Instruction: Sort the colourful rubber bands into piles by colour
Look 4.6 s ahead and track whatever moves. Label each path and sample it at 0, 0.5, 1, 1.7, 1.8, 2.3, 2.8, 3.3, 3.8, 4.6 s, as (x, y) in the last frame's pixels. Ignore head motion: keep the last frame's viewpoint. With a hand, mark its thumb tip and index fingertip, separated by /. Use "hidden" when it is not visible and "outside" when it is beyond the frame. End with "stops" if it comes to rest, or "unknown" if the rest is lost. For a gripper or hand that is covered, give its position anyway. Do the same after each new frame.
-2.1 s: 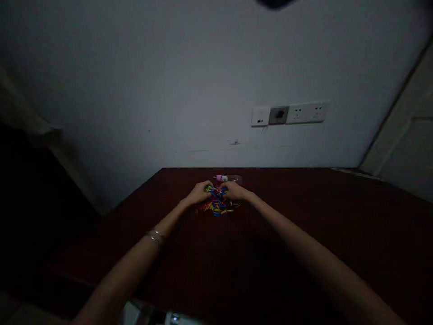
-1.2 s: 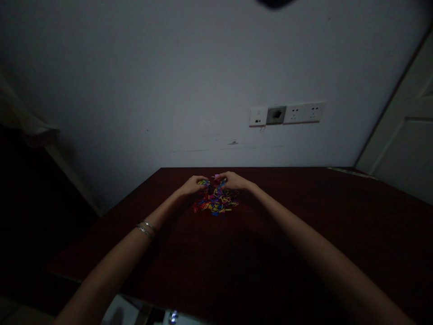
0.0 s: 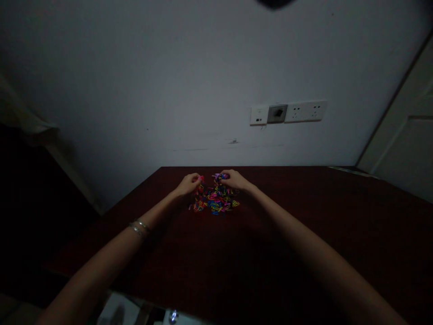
left hand: (203, 180)/(203, 182) (202, 209)/(210, 195) (208, 192)/(208, 192) (208, 198)/(208, 189) (212, 205)/(214, 191) (210, 200)/(212, 198) (201, 176)/(201, 178) (206, 188)/(207, 185) (190, 225)/(190, 219) (209, 196)/(215, 197)
right hand: (221, 181)/(219, 178) (226, 207)/(218, 193) (219, 192)/(215, 188) (223, 182)/(223, 181) (224, 185)/(223, 187) (225, 208)/(219, 193) (215, 184)/(214, 183) (215, 185)/(212, 184) (235, 221)/(224, 197) (244, 189)/(239, 186)

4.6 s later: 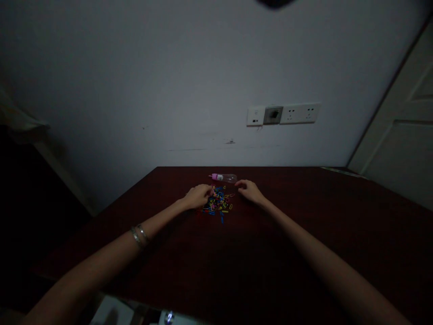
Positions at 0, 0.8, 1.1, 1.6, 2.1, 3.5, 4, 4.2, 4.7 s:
pile of colourful rubber bands: (215, 201) (207, 198) (207, 198) (207, 198) (207, 198) (207, 199) (207, 200) (207, 200) (211, 197)
left hand: (205, 196)/(211, 197) (254, 198)/(254, 191) stops
right hand: (240, 190)/(235, 186) (266, 198)/(264, 193) (266, 198)/(264, 194) (267, 199)/(264, 193) (266, 199)/(265, 193) (209, 206)/(207, 188) (212, 203)/(209, 197) (212, 202)/(209, 197) (222, 188)/(219, 184)

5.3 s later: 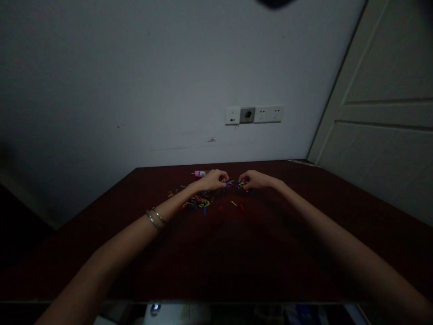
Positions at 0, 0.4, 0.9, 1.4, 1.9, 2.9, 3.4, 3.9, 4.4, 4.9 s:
pile of colourful rubber bands: (211, 196) (215, 196) (219, 197) (210, 195) (209, 195) (200, 197) (200, 199) (203, 199) (204, 199) (219, 197)
left hand: (225, 185)/(228, 183) (227, 188)/(230, 186) (228, 196)/(230, 190) (230, 227)/(232, 218) (227, 202)/(229, 204) (193, 190)/(194, 179) (182, 207)/(189, 190) (180, 203)/(188, 198) (198, 192)/(200, 191) (224, 181)/(228, 180)
right hand: (245, 188)/(239, 187) (243, 190)/(235, 186) (245, 199)/(236, 188) (243, 207)/(235, 192) (242, 192)/(234, 187) (210, 200)/(203, 184) (195, 209)/(187, 189) (197, 201)/(193, 199) (209, 190)/(205, 189) (243, 180)/(240, 179)

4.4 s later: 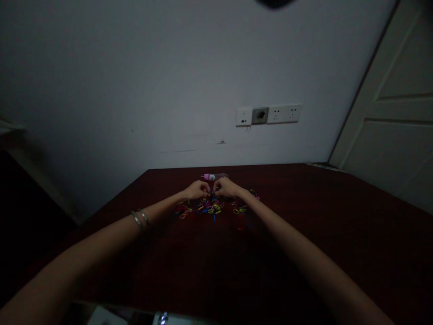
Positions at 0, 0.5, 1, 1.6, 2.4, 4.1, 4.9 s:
pile of colourful rubber bands: (213, 203) (230, 202) (232, 202) (216, 203) (223, 202) (233, 204) (245, 199)
left hand: (207, 196)/(209, 195) (235, 186)/(239, 184) (233, 183)/(237, 183) (198, 196)/(204, 186) (197, 210)/(203, 206) (185, 209)/(187, 195) (193, 215)/(198, 215)
right hand: (218, 194)/(215, 193) (255, 185)/(251, 184) (255, 184)/(250, 183) (229, 197)/(224, 188) (211, 205)/(208, 204) (209, 199)/(206, 190) (218, 214)/(213, 211)

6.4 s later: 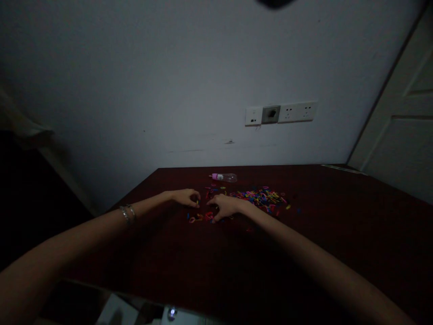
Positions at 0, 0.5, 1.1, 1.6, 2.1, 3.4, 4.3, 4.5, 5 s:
pile of colourful rubber bands: (257, 199) (256, 200) (250, 203) (249, 204) (255, 201) stops
left hand: (198, 208)/(200, 203) (196, 221)/(202, 219) (233, 203)/(238, 200) (215, 195)/(221, 196) (198, 192)/(202, 190) (235, 185)/(237, 185) (249, 206)/(247, 192) (245, 201)/(248, 194) (242, 190)/(241, 184)
right hand: (214, 224)/(206, 206) (213, 220)/(208, 221) (249, 191)/(242, 191) (245, 192)/(241, 193) (195, 236)/(190, 230) (268, 187)/(264, 184) (262, 204)/(255, 190) (263, 201)/(255, 192) (253, 196)/(251, 189)

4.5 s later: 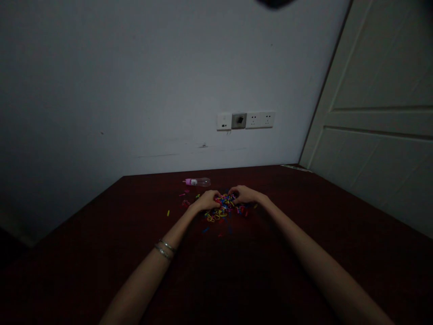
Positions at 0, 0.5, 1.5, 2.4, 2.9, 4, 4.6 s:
left hand: (219, 205)/(222, 197) (216, 195)/(215, 188) (187, 211)/(191, 208) (188, 194)/(187, 194) (205, 202)/(205, 202) (209, 207)/(211, 206) (213, 233)/(214, 236)
right hand: (235, 203)/(228, 195) (225, 199)/(224, 193) (237, 186)/(234, 187) (248, 191)/(245, 189) (247, 190)/(244, 188) (236, 191)/(233, 192) (250, 196)/(250, 197)

